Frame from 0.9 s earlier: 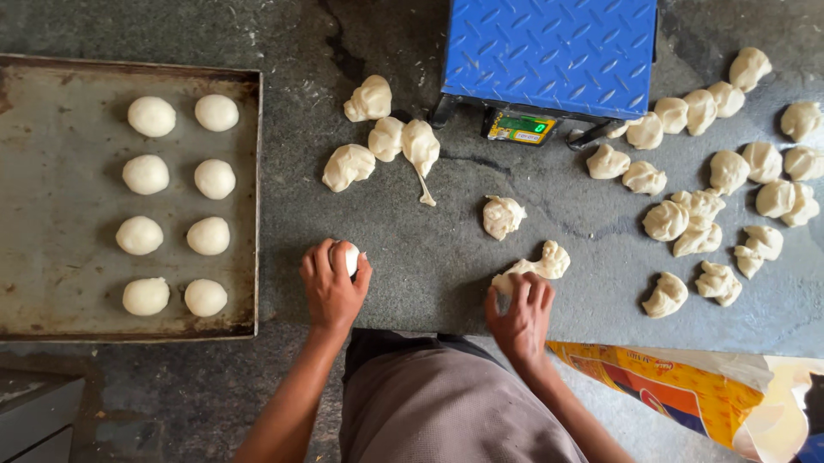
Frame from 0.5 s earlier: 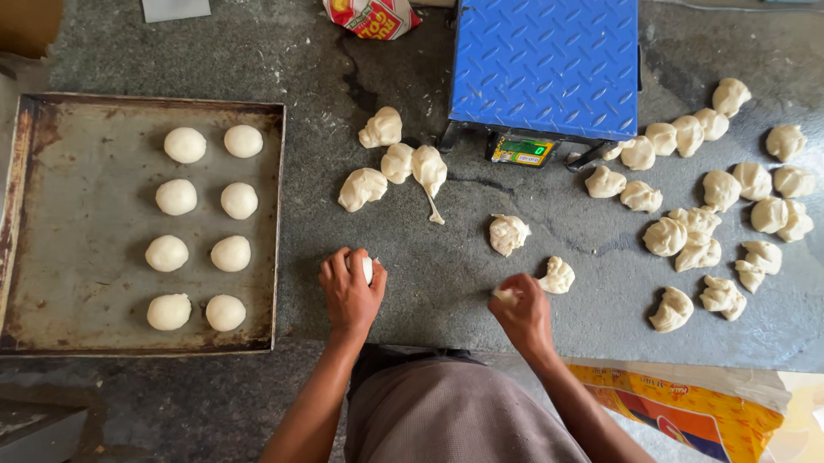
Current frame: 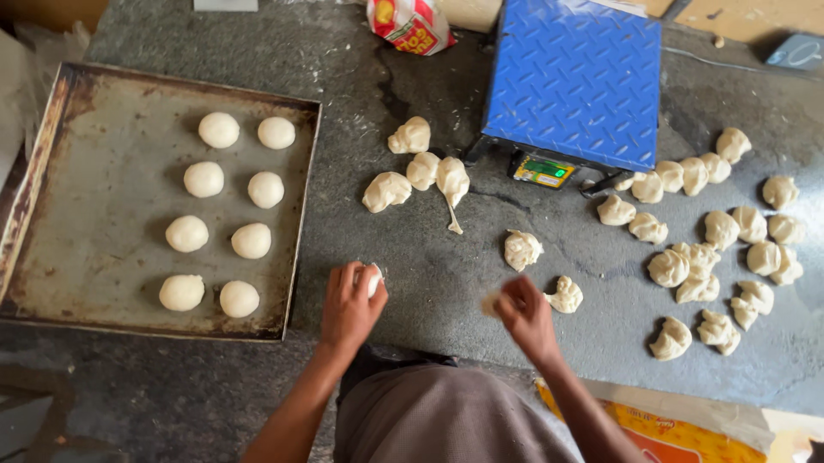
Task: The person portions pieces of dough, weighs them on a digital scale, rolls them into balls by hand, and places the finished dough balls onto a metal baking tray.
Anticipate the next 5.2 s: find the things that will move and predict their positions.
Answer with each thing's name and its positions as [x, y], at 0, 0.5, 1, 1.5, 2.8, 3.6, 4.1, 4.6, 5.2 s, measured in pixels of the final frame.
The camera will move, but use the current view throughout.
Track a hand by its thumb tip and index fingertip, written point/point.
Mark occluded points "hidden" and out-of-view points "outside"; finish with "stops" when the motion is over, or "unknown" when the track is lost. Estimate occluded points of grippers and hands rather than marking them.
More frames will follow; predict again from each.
white dough ball: [368, 280] [377, 277] hidden hidden [466, 291] [353, 269] [310, 264] hidden hidden
white dough ball: [494, 304] [497, 300] hidden hidden [445, 292] [445, 292] [442, 295] [487, 231] hidden
left hand: [390, 285]/[381, 273] [402, 258]/[394, 258] [432, 262]/[423, 265] [441, 273]/[435, 276] [486, 290]/[476, 277] [355, 249]/[355, 248] [328, 263]/[315, 254] [340, 218]/[332, 212] [374, 250]/[366, 251]
right hand: [482, 301]/[491, 295] [486, 295]/[492, 283] [472, 284]/[476, 278] [466, 297]/[472, 294] [485, 293]/[484, 281] [442, 308]/[446, 265] [435, 294]/[436, 271] [455, 241]/[460, 240] [424, 260]/[429, 256]

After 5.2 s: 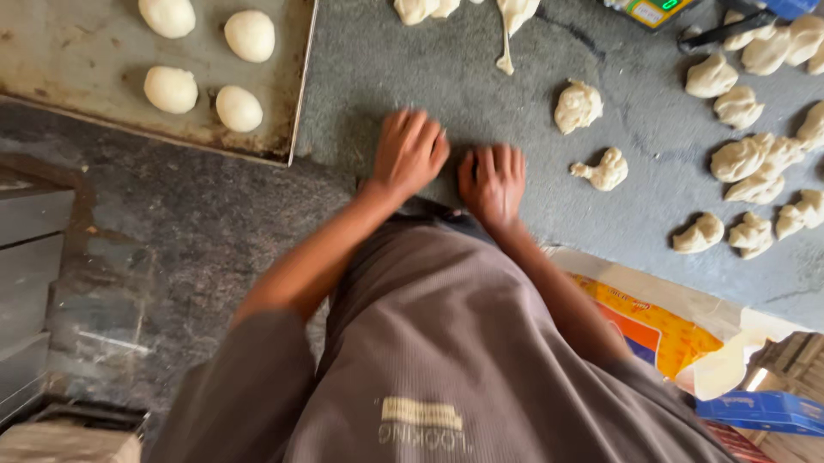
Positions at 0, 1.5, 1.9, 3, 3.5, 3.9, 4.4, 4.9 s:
white dough ball: hidden hidden [411, 140] [406, 114] [165, 37] [124, 65] [135, 42] [147, 17]
white dough ball: hidden hidden hidden [469, 134] [481, 153] outside [82, 0] outside
left hand: [426, 119]/[416, 119] [399, 122]/[385, 121] [421, 110]/[412, 113] [417, 131]/[405, 85] [210, 51]/[135, 9] [158, 76]/[60, 26] [95, 15]/outside outside
right hand: [485, 148]/[492, 145] [495, 180]/[508, 164] [496, 144]/[502, 139] [461, 161]/[462, 111] [463, 167]/[463, 113] outside [196, 73]/outside [481, 114]/[557, 60]

